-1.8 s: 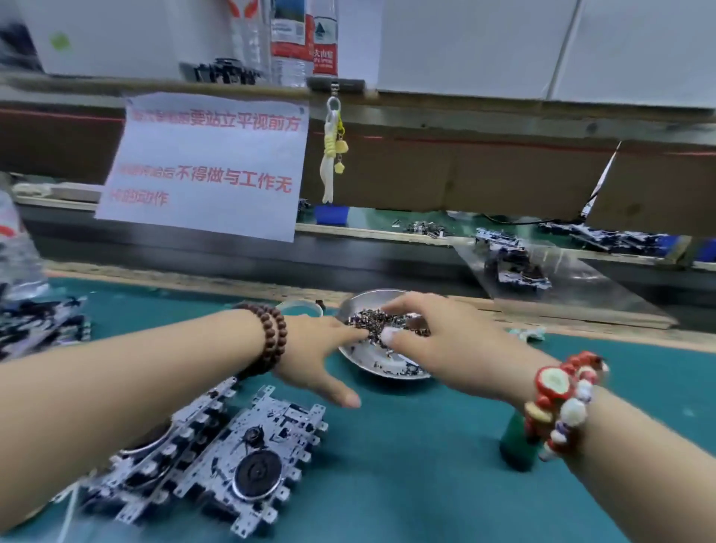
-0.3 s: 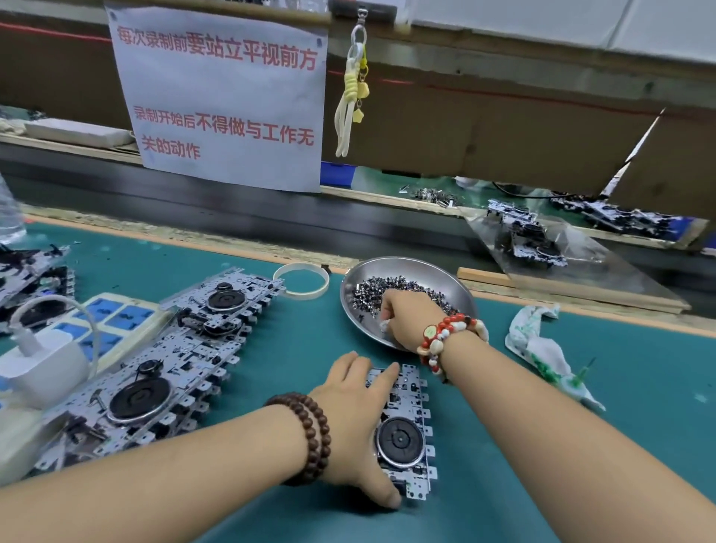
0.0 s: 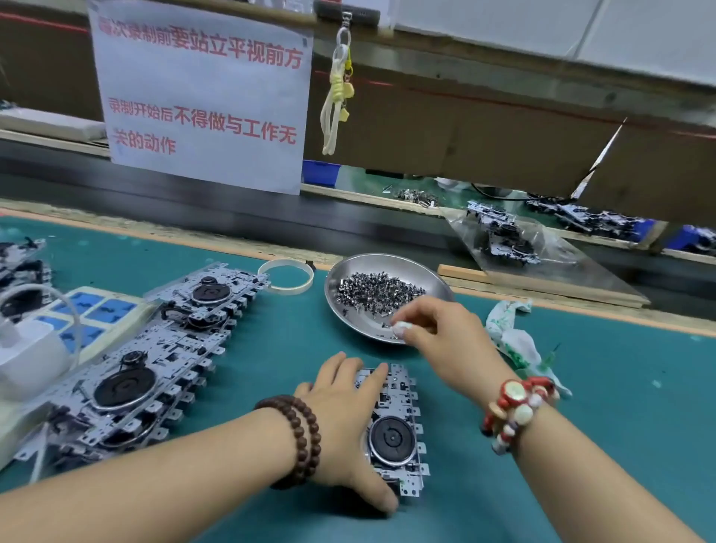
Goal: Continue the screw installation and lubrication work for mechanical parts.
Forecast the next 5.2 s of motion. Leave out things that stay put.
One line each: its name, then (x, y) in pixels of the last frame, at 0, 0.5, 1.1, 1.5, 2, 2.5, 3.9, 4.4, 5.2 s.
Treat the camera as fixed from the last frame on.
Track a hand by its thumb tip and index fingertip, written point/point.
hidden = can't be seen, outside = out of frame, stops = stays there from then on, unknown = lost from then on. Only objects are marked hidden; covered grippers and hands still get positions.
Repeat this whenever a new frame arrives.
metal cassette mechanism with black flywheel: (380, 431) (374, 432) (375, 436) (374, 437) (374, 435) (373, 435) (390, 445) (385, 437) (411, 421)
green squeeze bottle with nozzle: (522, 395) (522, 395) (522, 395) (522, 395) (522, 395) (522, 395) (522, 395) (522, 395) (524, 374)
left hand: (396, 500)/(388, 354) (400, 362)/(401, 371) (401, 364)/(400, 372) (401, 368)/(398, 374) (400, 370)/(404, 373) (398, 371)/(400, 376) (398, 382)/(417, 385) (363, 366)/(379, 347) (376, 400)/(369, 378)
right hand: (390, 323)/(388, 324) (404, 373)/(407, 368) (401, 373)/(402, 367) (407, 371)/(399, 370) (403, 374)/(403, 377) (398, 379)/(400, 387) (401, 384)/(405, 369) (446, 404)/(440, 404) (511, 385)/(503, 365)

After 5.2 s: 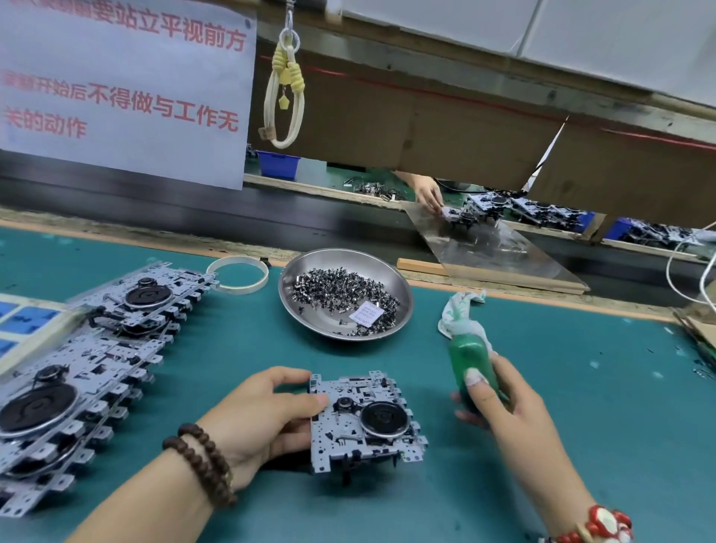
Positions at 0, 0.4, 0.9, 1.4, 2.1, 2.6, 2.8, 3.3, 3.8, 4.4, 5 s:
metal cassette mechanism with black flywheel: (364, 419) (381, 413) (383, 418) (384, 419) (385, 419) (386, 418) (387, 418) (387, 417) (388, 417) (384, 423) (382, 423)
green squeeze bottle with nozzle: (472, 365) (496, 345) (484, 363) (475, 365) (471, 367) (473, 366) (474, 367) (479, 367) (477, 367) (484, 368) (448, 380)
left hand: (330, 400)/(324, 377) (347, 394)/(335, 365) (347, 398)/(339, 366) (347, 396)/(339, 365) (347, 392)/(338, 361) (349, 391)/(339, 359) (350, 391)/(340, 360) (349, 391)/(339, 359) (349, 389)/(339, 358) (350, 391)/(342, 354) (351, 385)/(342, 339)
right hand: (460, 376)/(454, 357) (496, 347)/(505, 339) (481, 356)/(479, 350) (463, 356)/(473, 358) (452, 355)/(467, 361) (452, 354)/(468, 363) (460, 356)/(473, 363) (466, 357)/(476, 361) (463, 356)/(473, 361) (475, 354)/(480, 358) (439, 371)/(429, 377)

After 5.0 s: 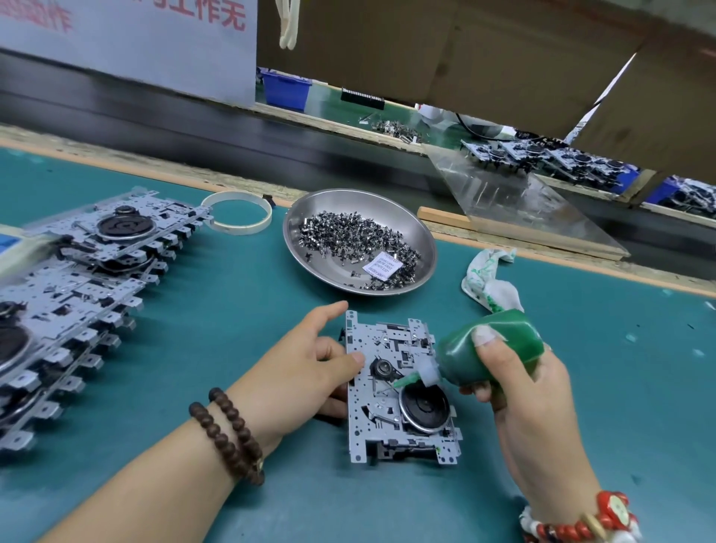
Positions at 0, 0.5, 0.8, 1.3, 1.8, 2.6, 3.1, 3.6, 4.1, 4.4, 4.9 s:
metal cassette mechanism with black flywheel: (399, 390) (399, 389) (401, 387) (393, 385) (374, 269) (495, 204) (502, 200) (487, 178) stops
metal cassette mechanism with black flywheel: (120, 225) (120, 225) (120, 225) (120, 225) (120, 225) hidden hidden hidden hidden hidden (148, 231)
green squeeze bottle with nozzle: (487, 349) (480, 350) (487, 347) (557, 334) (529, 364) hidden hidden hidden (487, 376) stops
left hand: (364, 345)/(356, 292) (364, 349)/(356, 296) (368, 358)/(358, 297) (357, 360)/(357, 299) (339, 260)/(329, 199) (473, 180)/(460, 148) (490, 188)/(483, 179) (452, 156)/(453, 136) (368, 209)/(364, 190) (260, 249)/(258, 198) (203, 245)/(159, 179)
right hand: (480, 339)/(464, 344) (469, 336)/(460, 343) (470, 337)/(462, 346) (547, 319)/(500, 315) (448, 382)/(469, 339) (538, 217)/(537, 217) (520, 205)/(516, 208) (533, 180)/(524, 176) (386, 181)/(414, 200) (323, 234)/(325, 236) (319, 260)/(301, 242)

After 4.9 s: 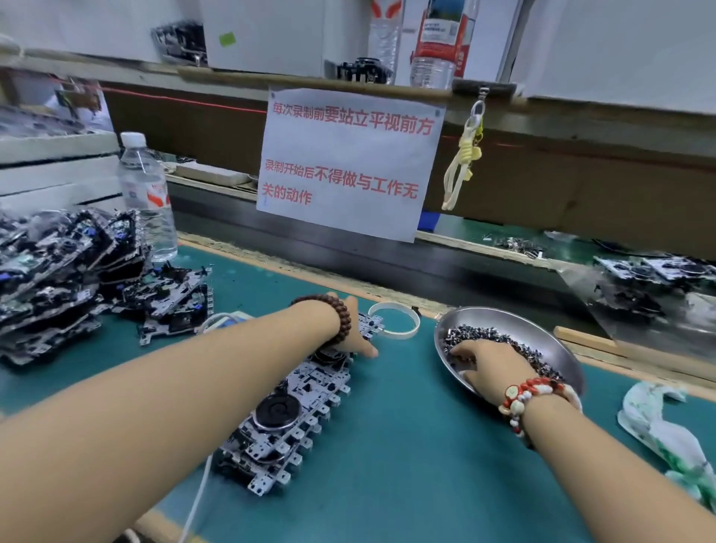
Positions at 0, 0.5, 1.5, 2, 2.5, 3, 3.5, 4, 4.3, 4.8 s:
metal cassette mechanism with black flywheel: (341, 334) (364, 300) (462, 466) (485, 511) (486, 508) (486, 510) stops
left hand: (379, 349)/(349, 296) (386, 321)/(361, 270) (490, 513)/(459, 394) outside/(476, 445) (510, 522)/(480, 417) (494, 436)/(503, 424) (504, 439)/(511, 443) (504, 438)/(502, 450) stops
right hand: (463, 370)/(445, 352) (466, 369)/(466, 368) (496, 361)/(496, 369) (513, 423)/(516, 437) (511, 441)/(511, 446) (509, 449)/(512, 459) (505, 448)/(506, 456) (503, 447)/(504, 454) (502, 445)/(504, 452) (503, 454)/(504, 447)

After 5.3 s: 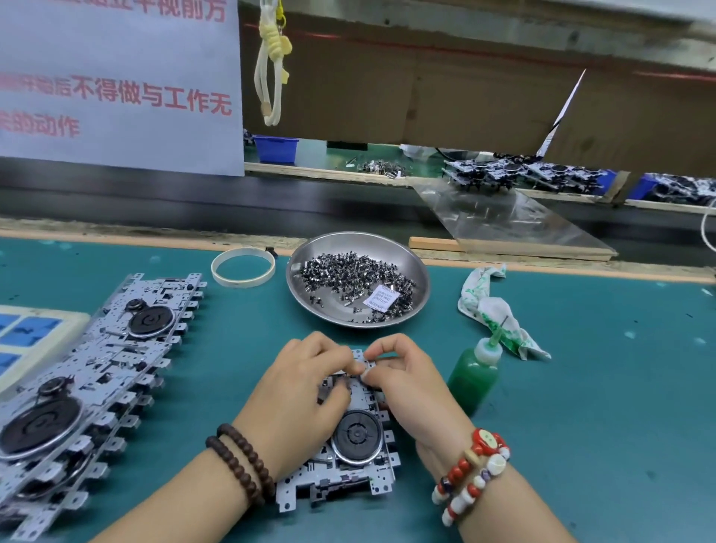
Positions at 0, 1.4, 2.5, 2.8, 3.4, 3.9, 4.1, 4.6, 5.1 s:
metal cassette mechanism with black flywheel: (340, 432) (373, 385) (399, 415) stops
green squeeze bottle with nozzle: (473, 378) (491, 316) (502, 335) stops
left hand: (345, 375)/(364, 372) (345, 371)/(347, 360) (365, 406)/(375, 392) (365, 405)/(378, 386) (374, 397)/(381, 388) (366, 404)/(383, 387) stops
right hand: (357, 370)/(360, 356) (493, 321)/(493, 305) (495, 336)/(497, 318) (489, 338)/(498, 330) (481, 334)/(493, 331) (485, 335)/(494, 339) (484, 335)/(493, 339) (486, 333)/(498, 338) (483, 335)/(492, 341)

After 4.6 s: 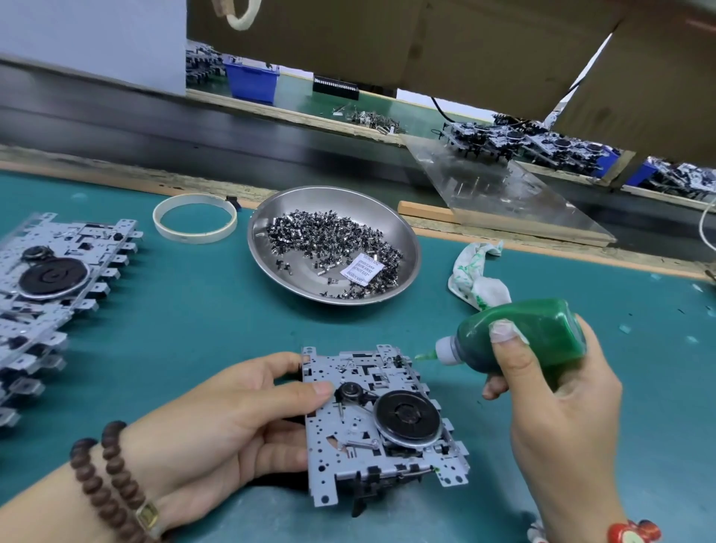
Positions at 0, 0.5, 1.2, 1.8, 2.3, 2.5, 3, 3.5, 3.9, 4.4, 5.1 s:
metal cassette mechanism with black flywheel: (380, 419) (380, 420) (379, 419) (380, 420) (372, 415) (372, 413) (373, 411) (373, 411) (365, 398) (358, 382) (545, 200)
green squeeze bottle with nozzle: (517, 336) (512, 336) (517, 337) (520, 336) (483, 347) (462, 357) (451, 361) (456, 354) (481, 348) (460, 344) (499, 350)
left hand: (335, 411)/(356, 384) (331, 409)/(357, 386) (348, 400)/(352, 386) (351, 402)/(353, 384) (342, 383)/(344, 356) (337, 385)/(341, 351) (335, 390)/(341, 351) (336, 394)/(345, 349) (328, 386)/(337, 338) (317, 373)/(326, 329) (490, 182)/(502, 148)
right hand: (496, 326)/(508, 333) (491, 329)/(500, 337) (497, 327)/(505, 335) (507, 323)/(503, 326) (491, 341)/(465, 336) (462, 346)/(440, 349) (448, 355)/(426, 355) (444, 349)/(429, 343) (495, 332)/(455, 330) (436, 360)/(455, 329) (646, 234)/(578, 241)

